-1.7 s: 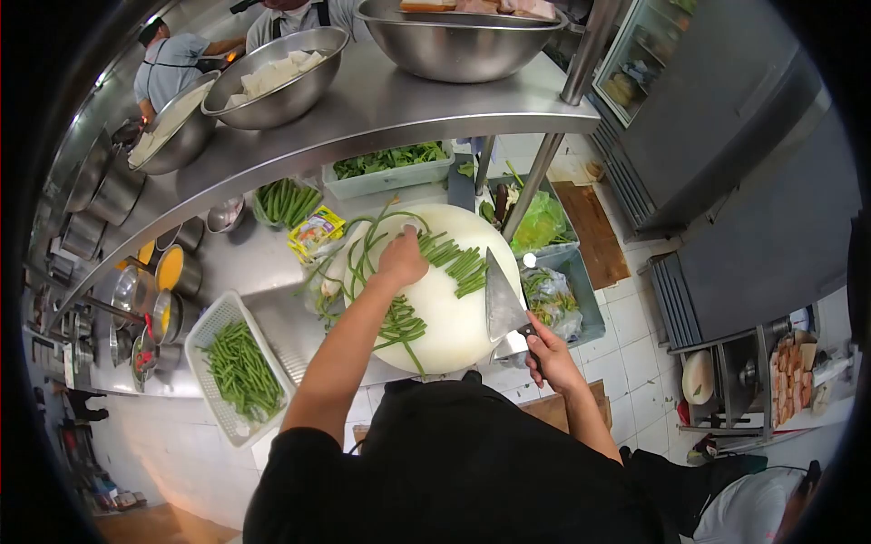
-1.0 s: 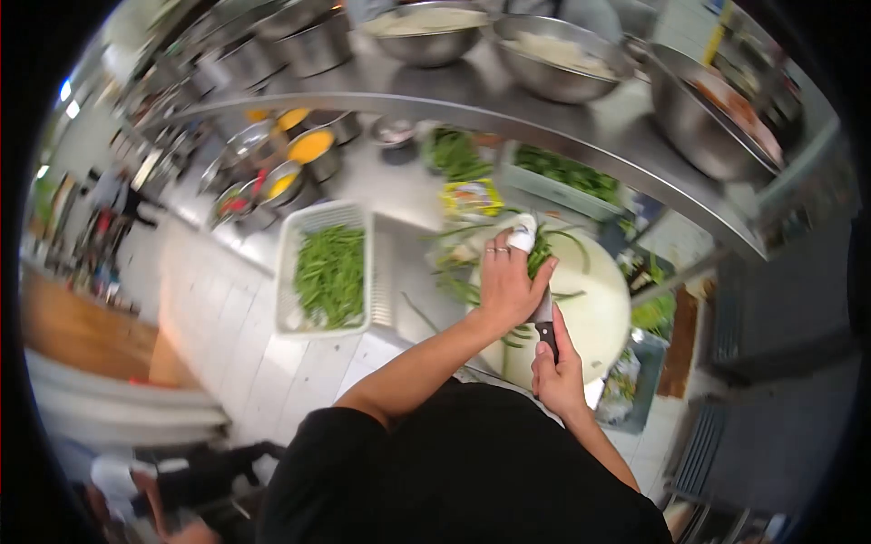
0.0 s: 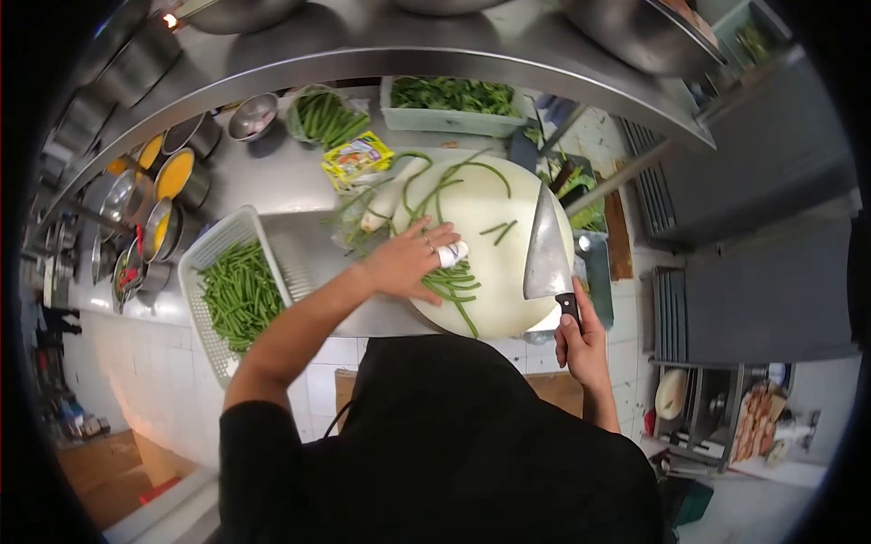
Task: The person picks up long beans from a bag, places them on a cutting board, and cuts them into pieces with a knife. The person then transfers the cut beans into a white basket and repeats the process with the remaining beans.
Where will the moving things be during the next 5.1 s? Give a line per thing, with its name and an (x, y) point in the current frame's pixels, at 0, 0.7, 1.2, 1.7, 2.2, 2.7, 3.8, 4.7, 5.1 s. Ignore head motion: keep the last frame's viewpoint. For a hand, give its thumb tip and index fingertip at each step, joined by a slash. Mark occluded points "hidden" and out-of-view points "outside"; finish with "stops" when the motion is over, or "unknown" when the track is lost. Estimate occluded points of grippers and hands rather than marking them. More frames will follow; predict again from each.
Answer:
kitchen knife with black handle: (550, 261) (554, 271) (560, 264) (525, 269) (526, 267) (548, 266) (525, 289) (571, 295) (563, 287)
bunch of long beans: (433, 265) (460, 248) (462, 254) (454, 260) (437, 258) (435, 257) (422, 263) stops
pile of cut bean pieces: hidden hidden hidden hidden hidden hidden (502, 247) (531, 250) (525, 246)
left hand: (436, 302)/(463, 246) (480, 275)/(468, 216) (468, 278)/(462, 231) (463, 279)/(459, 241) (439, 267)/(448, 253) (441, 267)/(450, 252) (446, 274)/(458, 263) (464, 282)/(464, 249) (456, 273)/(457, 255)
right hand: (564, 315)/(574, 277) (568, 310)/(570, 273) (576, 312)/(582, 272) (551, 331)/(549, 280) (566, 316)/(554, 277) (585, 315)/(576, 277) (561, 324)/(547, 292) (601, 331)/(591, 298) (593, 335)/(587, 295)

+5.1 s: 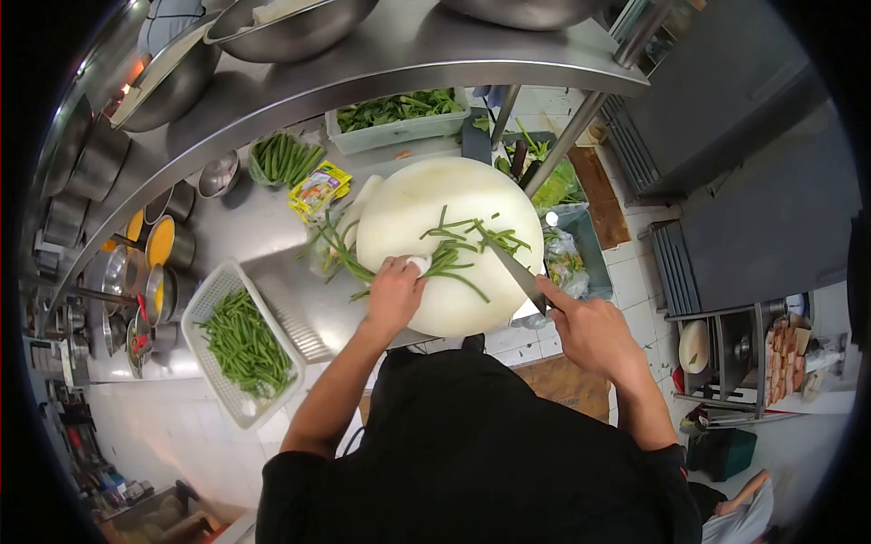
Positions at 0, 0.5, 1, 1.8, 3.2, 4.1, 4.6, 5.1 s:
kitchen knife with black handle: (519, 272) (486, 287) (487, 294) (544, 283) (250, 323) (443, 259) (500, 300) (512, 288)
bunch of long beans: (395, 272) (397, 274) (401, 278) (364, 277) (364, 277) (364, 277) (364, 277) (387, 275)
pile of cut bean pieces: (490, 237) (490, 237) (490, 237) (467, 245) (238, 330) hidden hidden hidden
left hand: (421, 278)/(419, 261) (421, 289)/(411, 262) (419, 287)/(410, 262) (450, 264)/(431, 203) (209, 321)/(212, 324) (216, 348)/(202, 349) (496, 228)/(476, 185) (413, 291)/(401, 263)
right hand: (560, 314)/(546, 274) (528, 337)/(514, 292) (538, 346)/(520, 301) (572, 326)/(571, 295) (270, 327)/(259, 304) (482, 300)/(478, 264) (534, 337)/(527, 304) (549, 319)/(537, 288)

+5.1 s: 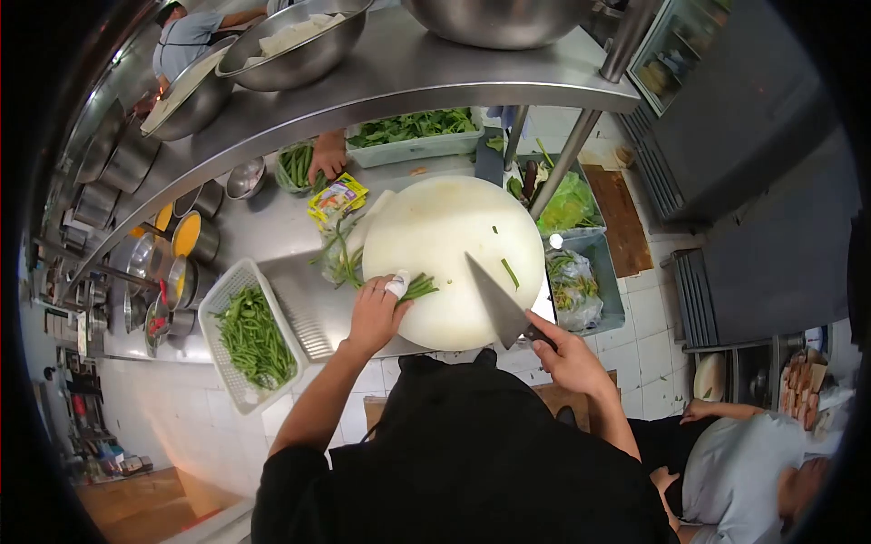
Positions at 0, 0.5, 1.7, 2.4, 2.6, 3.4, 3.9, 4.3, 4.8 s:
kitchen knife with black handle: (502, 307) (469, 266) (485, 275) (515, 281) (535, 288) (482, 307) (505, 269) (440, 285) (428, 272)
bunch of long beans: (388, 286) (417, 265) (395, 271) (397, 274) (389, 274) (405, 269) (414, 268) (396, 274) (391, 292)
left hand: (410, 303)/(400, 276) (440, 278)/(418, 244) (414, 271)/(401, 230) (437, 280)/(432, 267) (430, 283)/(426, 266) (358, 302)/(362, 274) (432, 281)/(436, 251) (392, 284)/(384, 251) (404, 299)/(394, 280)
right hand: (536, 341)/(527, 310) (510, 304)/(493, 268) (521, 310)/(511, 269) (549, 323)/(551, 281) (563, 332)/(568, 294) (530, 341)/(523, 304) (547, 310)/(543, 271) (481, 327)/(467, 287) (471, 283)/(451, 256)

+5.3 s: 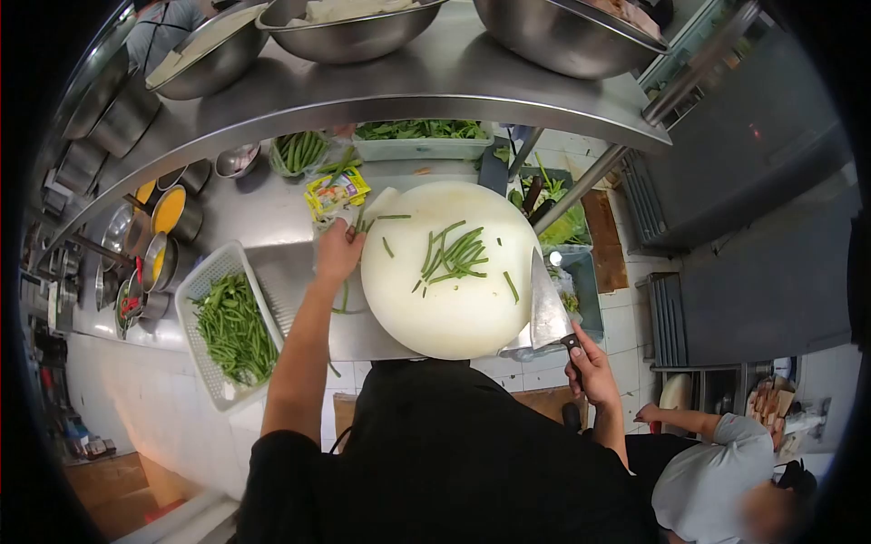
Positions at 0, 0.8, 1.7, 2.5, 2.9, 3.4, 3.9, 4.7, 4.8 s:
kitchen knife with black handle: (547, 307) (436, 248) (444, 232) (413, 298) (544, 249) (502, 290) (456, 240) (456, 253) (465, 253)
pile of cut bean pieces: (453, 256) (438, 227) hidden hidden hidden hidden hidden hidden hidden
single long bean: (327, 333) (327, 333) (327, 333) (315, 240) (474, 250) (406, 283) (406, 283) (409, 287) (417, 283)
single long bean: (346, 302) (346, 302) (346, 302) (324, 233) (452, 249) (419, 230) (415, 261) (408, 279) (414, 273)
left hand: (364, 232)/(350, 228) (442, 236)/(432, 216) (338, 300)/(311, 287) (299, 262)/(302, 246) (459, 274)/(443, 237) (402, 243)/(400, 233) (389, 267)/(380, 263) (405, 287)/(396, 262) (403, 286)/(398, 260)
right hand: (573, 346)/(573, 320) (450, 295)/(453, 261) (476, 282)/(463, 246) (455, 318)/(446, 294) (568, 281)/(568, 253) (539, 323)/(536, 290) (487, 280)/(479, 241) (485, 281)/(480, 252) (497, 277)/(491, 249)

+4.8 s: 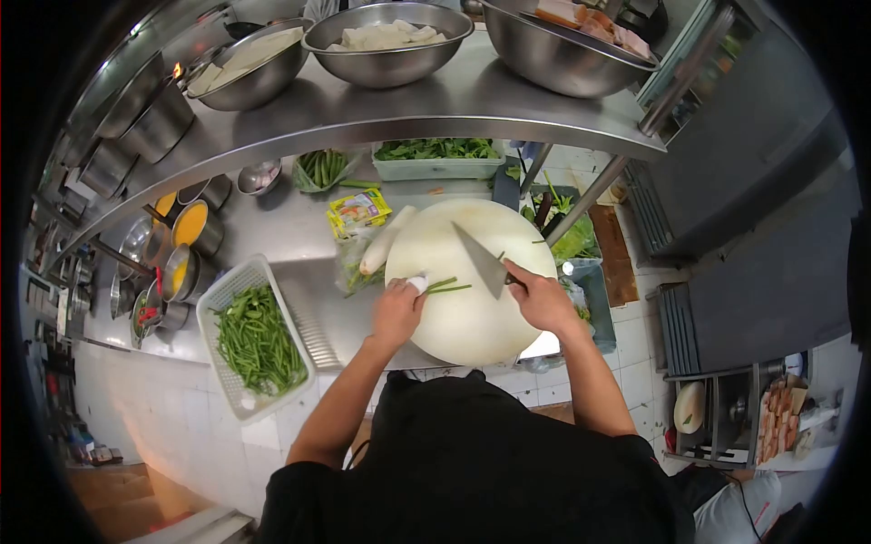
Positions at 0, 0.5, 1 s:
kitchen knife with black handle: (485, 262) (483, 256) (467, 255)
single long bean: (435, 284) (429, 271) (411, 287)
left hand: (426, 296)/(421, 272) (426, 271)/(419, 243) (388, 288)/(373, 270)
right hand: (515, 284)/(508, 258) (511, 291)/(504, 259) (493, 279)/(487, 253)

